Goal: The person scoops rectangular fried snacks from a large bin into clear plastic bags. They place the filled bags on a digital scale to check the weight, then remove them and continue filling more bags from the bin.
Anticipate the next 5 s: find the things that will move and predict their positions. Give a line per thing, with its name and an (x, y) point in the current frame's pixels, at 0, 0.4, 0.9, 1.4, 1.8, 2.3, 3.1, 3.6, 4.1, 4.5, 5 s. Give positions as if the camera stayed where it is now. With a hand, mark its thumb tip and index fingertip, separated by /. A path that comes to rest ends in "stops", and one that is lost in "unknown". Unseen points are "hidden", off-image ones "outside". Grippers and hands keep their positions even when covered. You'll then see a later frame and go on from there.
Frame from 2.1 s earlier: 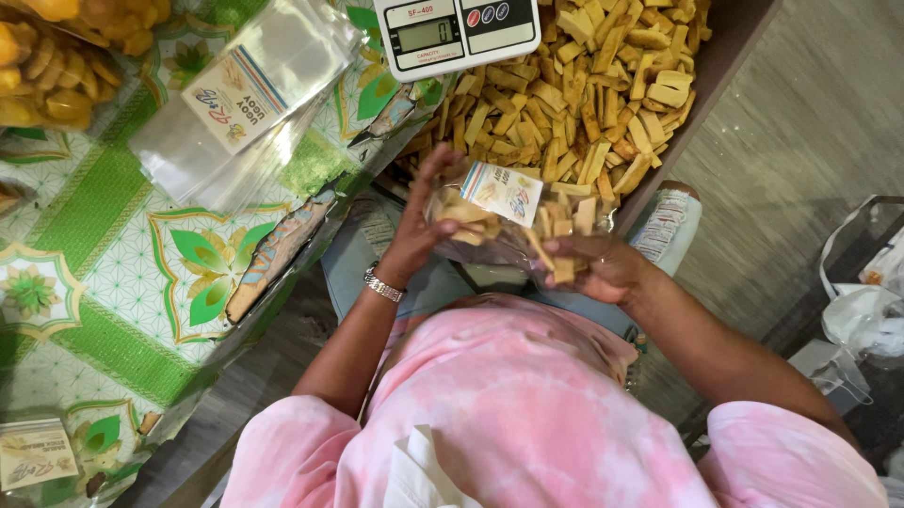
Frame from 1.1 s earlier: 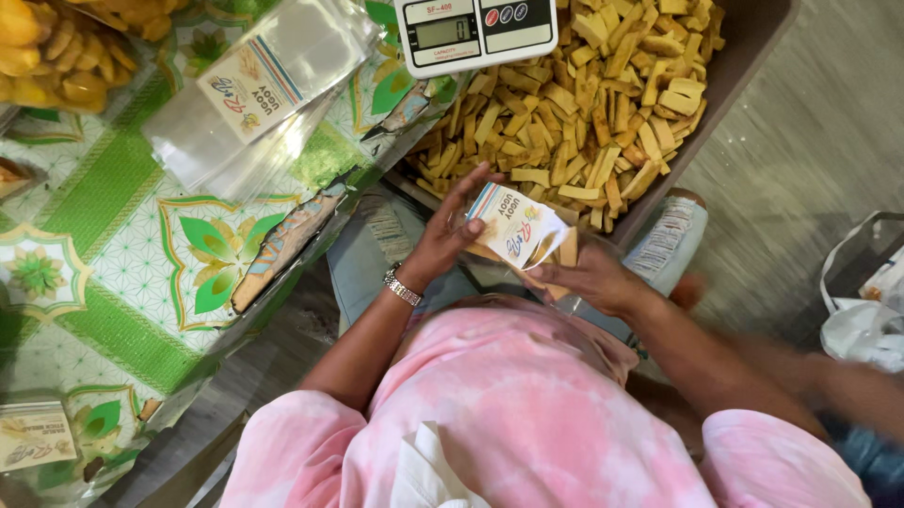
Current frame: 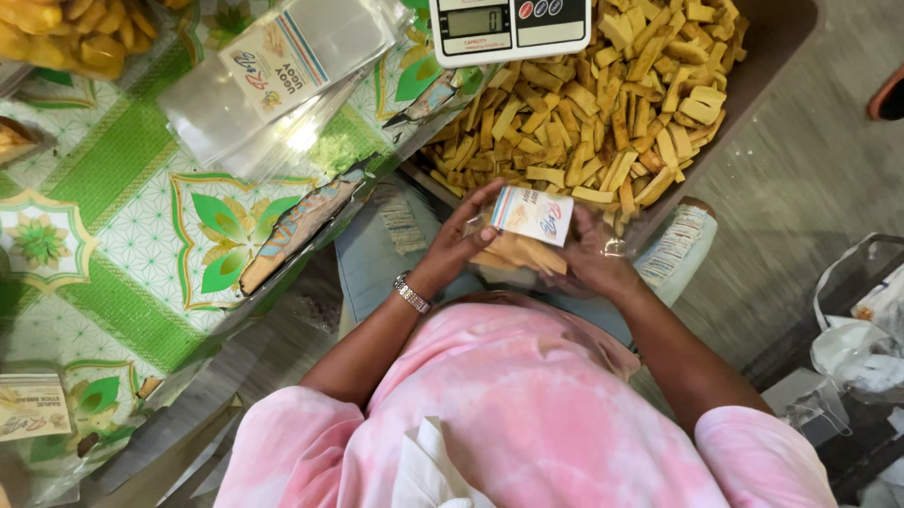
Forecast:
clear labeled plastic bag of snack sticks: (537, 234) (524, 235) (526, 239) (519, 229) (514, 222) (503, 197) (520, 205) (463, 204) (449, 217) stops
second handful of fried snack sticks: hidden hidden hidden hidden hidden hidden hidden hidden (601, 131) (543, 130) hidden
left hand: (494, 233)/(500, 187) (478, 218)/(491, 183) (485, 215)/(503, 182) (480, 211)/(494, 174) (482, 200)/(489, 159) (463, 172)/(477, 141) (474, 157)/(498, 147) (383, 165)/(421, 157) (380, 182)/(413, 171) stops
right hand: (544, 252)/(546, 212) (550, 244)/(537, 223) (535, 247)/(529, 229) (534, 250)/(518, 221) (526, 223)/(523, 193) (522, 206)/(528, 165) (542, 207)/(529, 223) (611, 149)/(610, 148) (604, 120)/(599, 109) (542, 137)/(541, 119) (498, 103)/(512, 80)

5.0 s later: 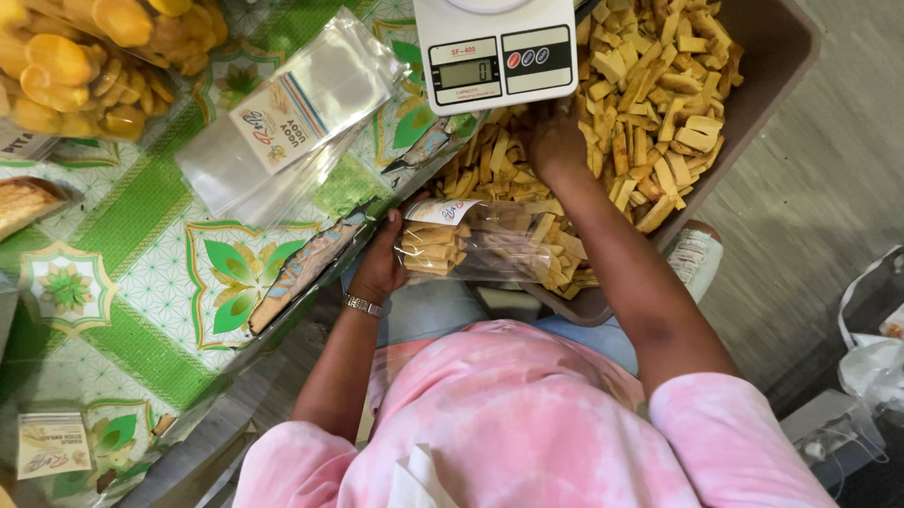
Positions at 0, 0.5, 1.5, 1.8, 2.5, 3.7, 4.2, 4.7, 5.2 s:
clear labeled plastic bag of snack sticks: (463, 238) (466, 236) (534, 248) (544, 260) (549, 259) (531, 243) (535, 250) (535, 272) (491, 232)
second handful of fried snack sticks: hidden hidden (569, 260) (562, 266) (549, 273) (572, 266) (563, 268) hidden hidden
left hand: (394, 208)/(429, 197) (395, 209)/(431, 198) (483, 209)/(513, 191) (495, 229)/(520, 202) (512, 257)/(518, 205) (487, 221)/(502, 193) (489, 211)/(514, 197) (498, 239)/(523, 224) (424, 213)/(444, 192)
right hand: (511, 129)/(524, 107) (528, 111)/(526, 90) (552, 271)/(554, 249) (572, 256)/(567, 234) (586, 251)/(568, 247) (597, 277)/(577, 242) (592, 270)/(568, 237) (560, 285)/(536, 271) (595, 200)/(603, 179)

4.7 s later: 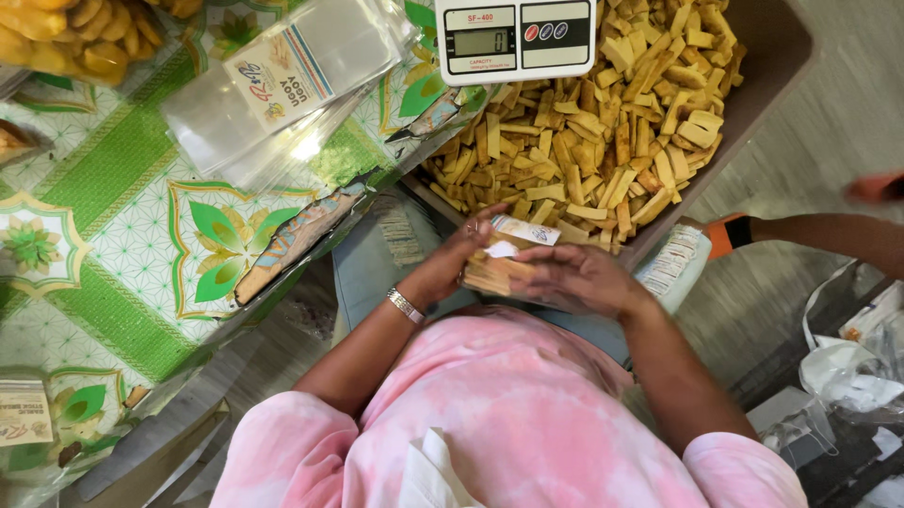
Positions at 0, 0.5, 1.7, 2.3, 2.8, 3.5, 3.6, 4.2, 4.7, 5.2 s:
clear labeled plastic bag of snack sticks: (520, 258) (477, 215) (471, 249) (465, 247) (479, 209) (515, 234) (518, 234) (534, 244) (517, 237) (518, 239)
third handful of fried snack sticks: hidden hidden (498, 129) (492, 145) (597, 199) (552, 248) (552, 248) (554, 257) (576, 252) (588, 252)
left hand: (485, 223)/(509, 209) (409, 191)/(430, 171) (423, 217)/(451, 199) (420, 215)/(451, 198) (411, 185)/(440, 167) (463, 183)/(496, 182) (473, 190)/(500, 181) (496, 208)/(514, 188) (469, 191)/(491, 172) (475, 196)/(502, 191)
right hand: (545, 272)/(521, 258) (581, 189)/(589, 168) (482, 143)/(486, 117) (493, 171)/(501, 137) (571, 226)/(578, 192) (545, 278)/(531, 223) (541, 274)/(527, 220) (528, 273)/(539, 227) (545, 265)/(547, 239) (552, 248)/(544, 230)

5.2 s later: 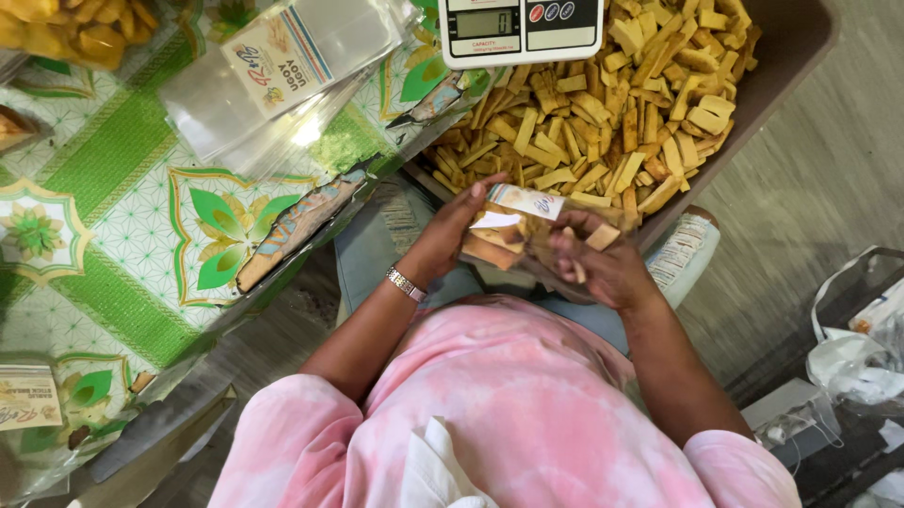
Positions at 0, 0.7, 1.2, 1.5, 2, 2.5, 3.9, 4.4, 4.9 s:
clear labeled plastic bag of snack sticks: (523, 230) (473, 211) (458, 245) (441, 251) (420, 247) (426, 244) (488, 218) (506, 226) (500, 220)
third handful of fried snack sticks: (593, 243) (675, 165) hidden hidden hidden hidden hidden hidden hidden
fourth handful of fried snack sticks: hidden hidden hidden (589, 116) (575, 120) (486, 143) (519, 238) (517, 243) (523, 238)
left hand: (479, 186)/(507, 181) (415, 185)/(437, 169) (398, 212)/(438, 188) (377, 220)/(419, 193) (358, 212)/(404, 186) (365, 211)/(409, 185) (416, 178)/(455, 167) (450, 201)/(480, 171) (450, 183)/(472, 165)
right hand: (557, 239)/(550, 221) (651, 182)/(665, 169) (573, 144)/(581, 120) (571, 129)/(586, 111) (558, 137)/(580, 111) (489, 162)/(484, 128) (541, 261)/(531, 217) (534, 216)/(525, 203) (555, 237)/(549, 218)

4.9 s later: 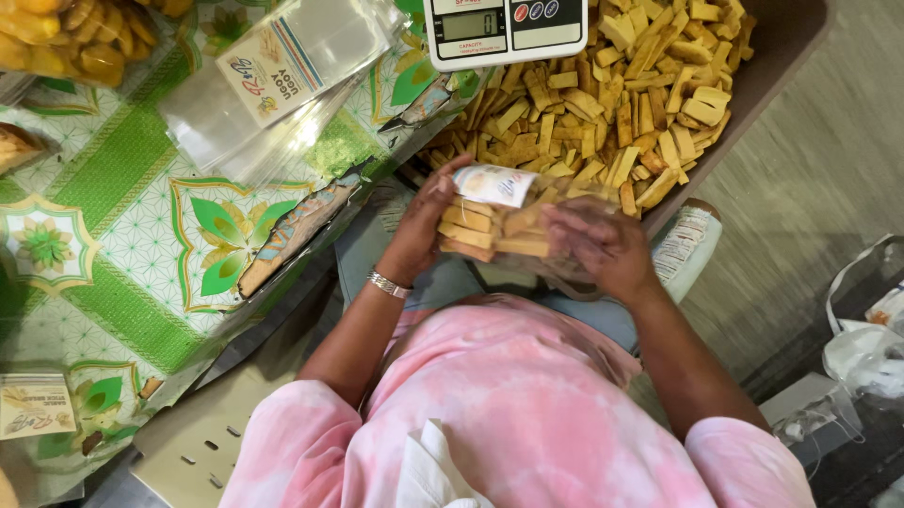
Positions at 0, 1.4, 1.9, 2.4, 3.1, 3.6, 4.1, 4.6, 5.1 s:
clear labeled plastic bag of snack sticks: (501, 216) (520, 226) (505, 213) (515, 221) (537, 233) (515, 220) stops
fourth handful of fried snack sticks: (525, 233) hidden (533, 227) (533, 238) (542, 238) (548, 239) (544, 217) hidden hidden
left hand: (451, 180)/(474, 162) (485, 204)/(499, 166) (457, 173)/(477, 153) (472, 191)/(493, 159) (512, 209)/(521, 167) (465, 181)/(491, 162) (469, 182)/(486, 152) (487, 183)/(500, 157) (464, 175)/(496, 172)
right hand: (557, 231)/(550, 212) (535, 236)/(530, 232) (562, 231)/(559, 201) (566, 227)/(558, 212) (553, 230)/(550, 212) (567, 247)/(562, 220) (561, 227)/(566, 211) (552, 243)/(552, 215) (555, 246)/(552, 219)

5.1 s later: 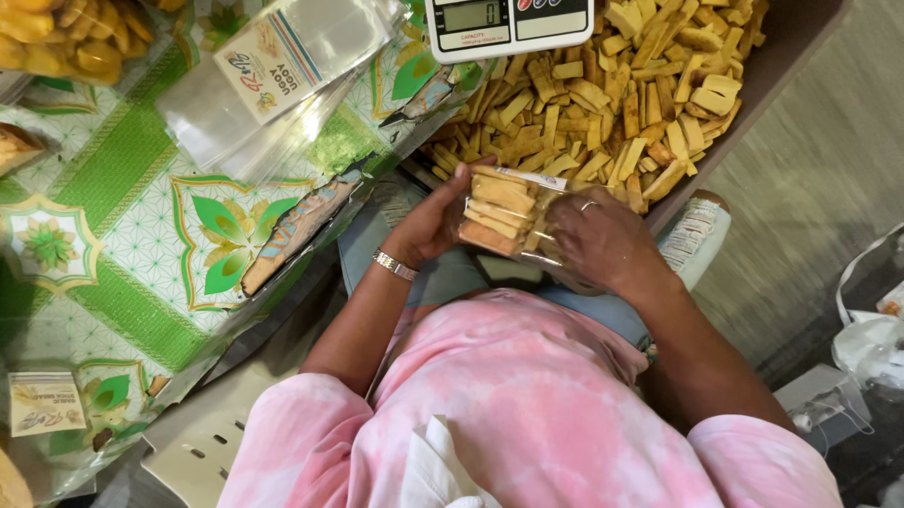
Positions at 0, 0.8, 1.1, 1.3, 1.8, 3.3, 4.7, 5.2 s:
clear labeled plastic bag of snack sticks: (517, 216) (523, 220) (536, 229) (534, 226) (456, 206) (532, 180) (532, 182) (534, 174)
left hand: (464, 170)/(496, 166) (479, 192)/(497, 170) (513, 207)/(516, 167) (513, 204)/(520, 171) (391, 195)/(411, 153) (475, 130)/(490, 116) (482, 123)/(495, 111) (473, 129)/(494, 112)
right hand: (557, 240)/(553, 213) (590, 218)/(570, 213) (548, 234)/(549, 224) (542, 234)/(545, 233) (490, 192)/(466, 193) (538, 196)/(517, 167) (518, 206)/(515, 186) (585, 197)/(578, 190)

